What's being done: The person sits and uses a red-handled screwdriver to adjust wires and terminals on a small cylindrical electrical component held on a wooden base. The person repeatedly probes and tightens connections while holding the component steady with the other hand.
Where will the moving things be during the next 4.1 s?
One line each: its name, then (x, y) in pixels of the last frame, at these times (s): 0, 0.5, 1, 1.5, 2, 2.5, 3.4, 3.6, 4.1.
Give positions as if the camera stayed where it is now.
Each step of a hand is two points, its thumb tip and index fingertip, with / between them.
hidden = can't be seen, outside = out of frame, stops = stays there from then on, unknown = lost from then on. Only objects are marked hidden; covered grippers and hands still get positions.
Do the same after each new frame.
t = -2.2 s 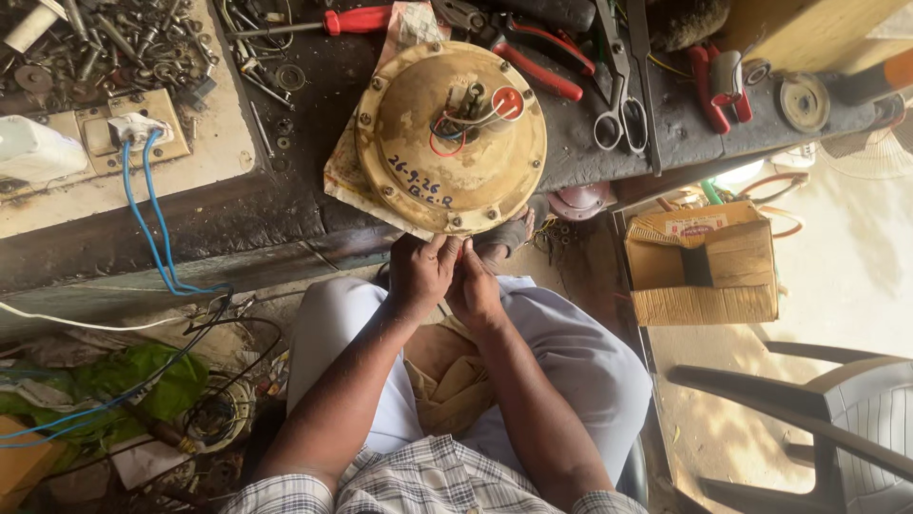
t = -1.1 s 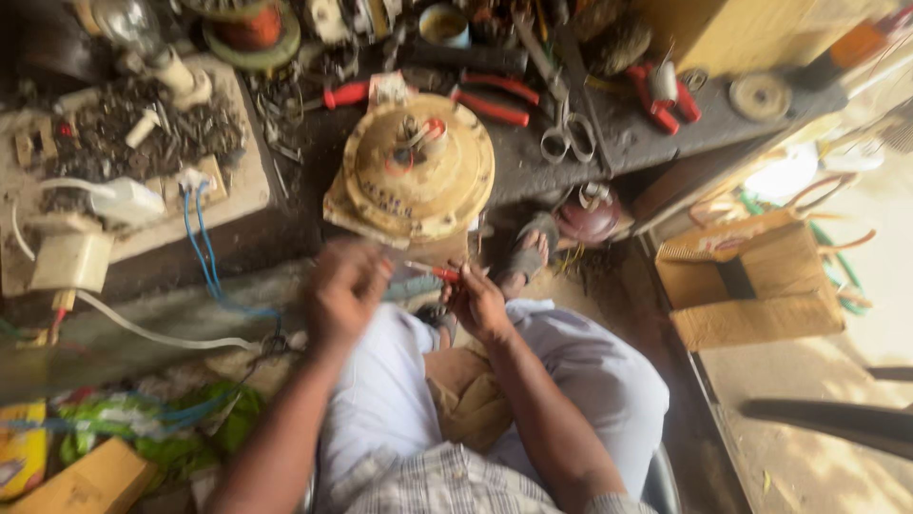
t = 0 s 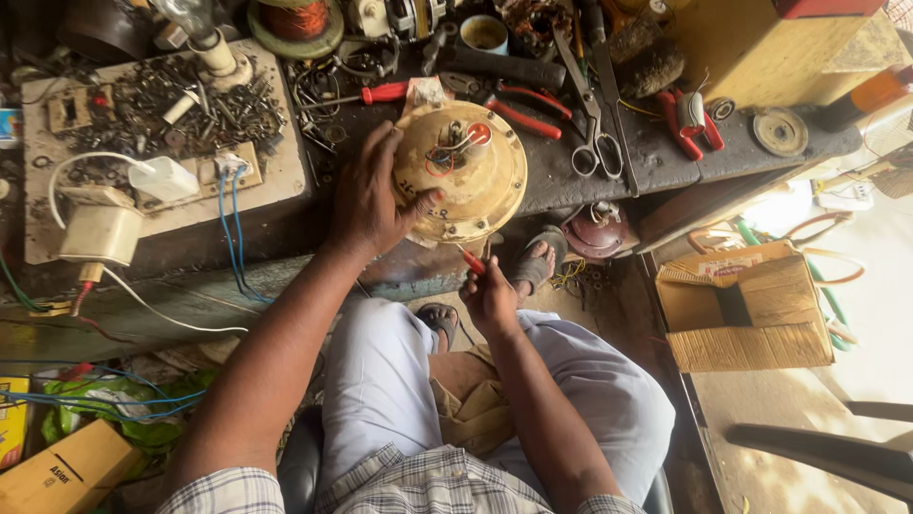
translucent red-handled screwdriver: (472, 261) (485, 266) (484, 267) (475, 275) (470, 276) (474, 275) (486, 289) (496, 289) (469, 300)
left hand: (440, 195)/(392, 128) (442, 199)/(390, 139) (448, 213)/(401, 124) (450, 218)/(403, 132) (453, 217)/(405, 132) (454, 219)/(406, 131) (459, 237)/(422, 147) (460, 231)/(422, 148) (461, 222)/(425, 146)
right hand: (494, 244)/(465, 242) (503, 253)/(478, 258) (502, 255)/(484, 263) (489, 267)/(463, 272) (464, 284)/(451, 279) (463, 282)/(451, 279) (482, 313)/(472, 308) (492, 316)/(498, 301) (478, 324)/(483, 317)

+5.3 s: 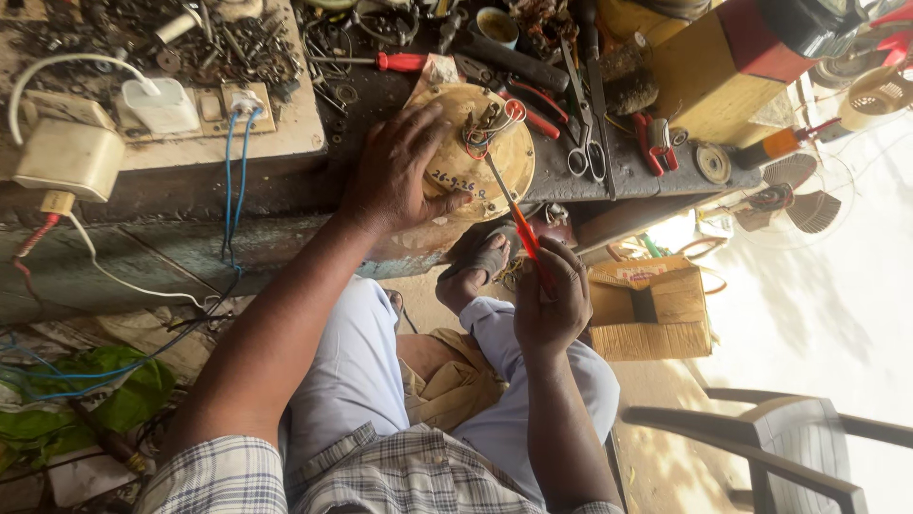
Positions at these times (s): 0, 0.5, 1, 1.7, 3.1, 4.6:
translucent red-handled screwdriver: (519, 221) (506, 209) (506, 192) (495, 194) (504, 191) (499, 180)
left hand: (470, 195)/(442, 119) (471, 197)/(444, 122) (472, 192)/(445, 122) (466, 156)/(469, 105) stops
right hand: (531, 261)/(542, 250) (503, 244)/(517, 224) (513, 217)/(515, 199) (490, 238)/(504, 197) (510, 217)/(517, 200) (489, 205)/(509, 182)

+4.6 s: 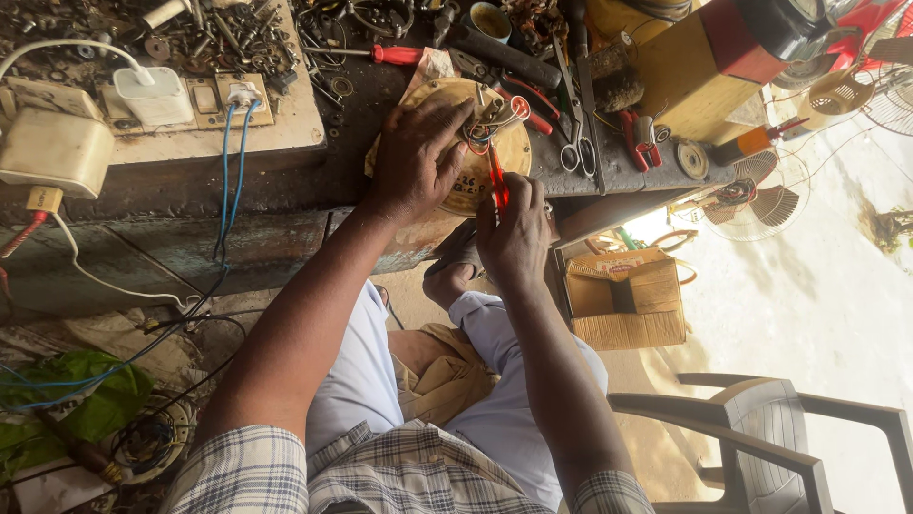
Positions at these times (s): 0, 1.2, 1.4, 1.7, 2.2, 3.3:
translucent red-handled screwdriver: (496, 174) (467, 167) (465, 165) (469, 177) (485, 185) (497, 189)
left hand: (464, 147)/(468, 102) (435, 155)/(436, 95) (437, 153)/(436, 93) (441, 154)/(443, 96) (461, 159)/(461, 104) (462, 158)/(466, 102)
right hand: (486, 199)/(506, 176) (454, 201)/(477, 173) (455, 204)/(474, 174) (459, 208)/(479, 177) (481, 223)/(492, 182) (494, 220)/(513, 194)

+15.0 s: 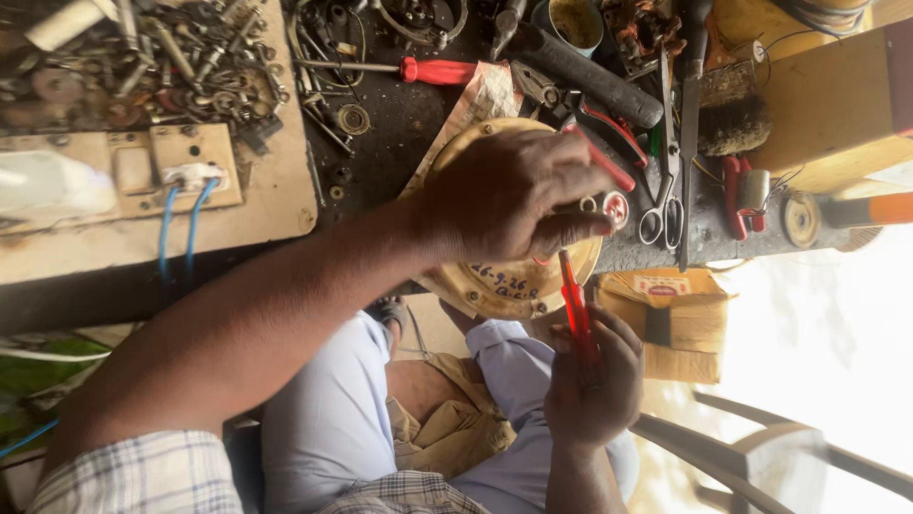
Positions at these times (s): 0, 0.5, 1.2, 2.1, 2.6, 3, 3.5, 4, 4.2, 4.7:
round cream fan motor with capacitor: (511, 217) (507, 219) (515, 235) (525, 227) (520, 226) (515, 220) (512, 220) (509, 220) stops
translucent red-handled screwdriver: (573, 300) (620, 343) (627, 393) (621, 284) (598, 301) (592, 322) (576, 330) (588, 322) (581, 324) (601, 322)
left hand: (614, 236)/(613, 183) (603, 242)/(600, 178) (515, 232)/(529, 208) (504, 263)/(558, 181) (509, 271)/(539, 196) (524, 249)/(542, 193) (521, 245)/(543, 191) (522, 242)/(540, 194) (519, 246)/(532, 198) (521, 244)/(533, 197)
right hand: (566, 332)/(596, 319) (656, 427)/(686, 403) (724, 434)/(769, 412) (695, 306)/(691, 294) (675, 339)/(683, 322) (648, 377)/(674, 369) (622, 404)/(656, 404) (651, 399)/(645, 360) (637, 389)/(629, 367) (635, 384)/(669, 369)

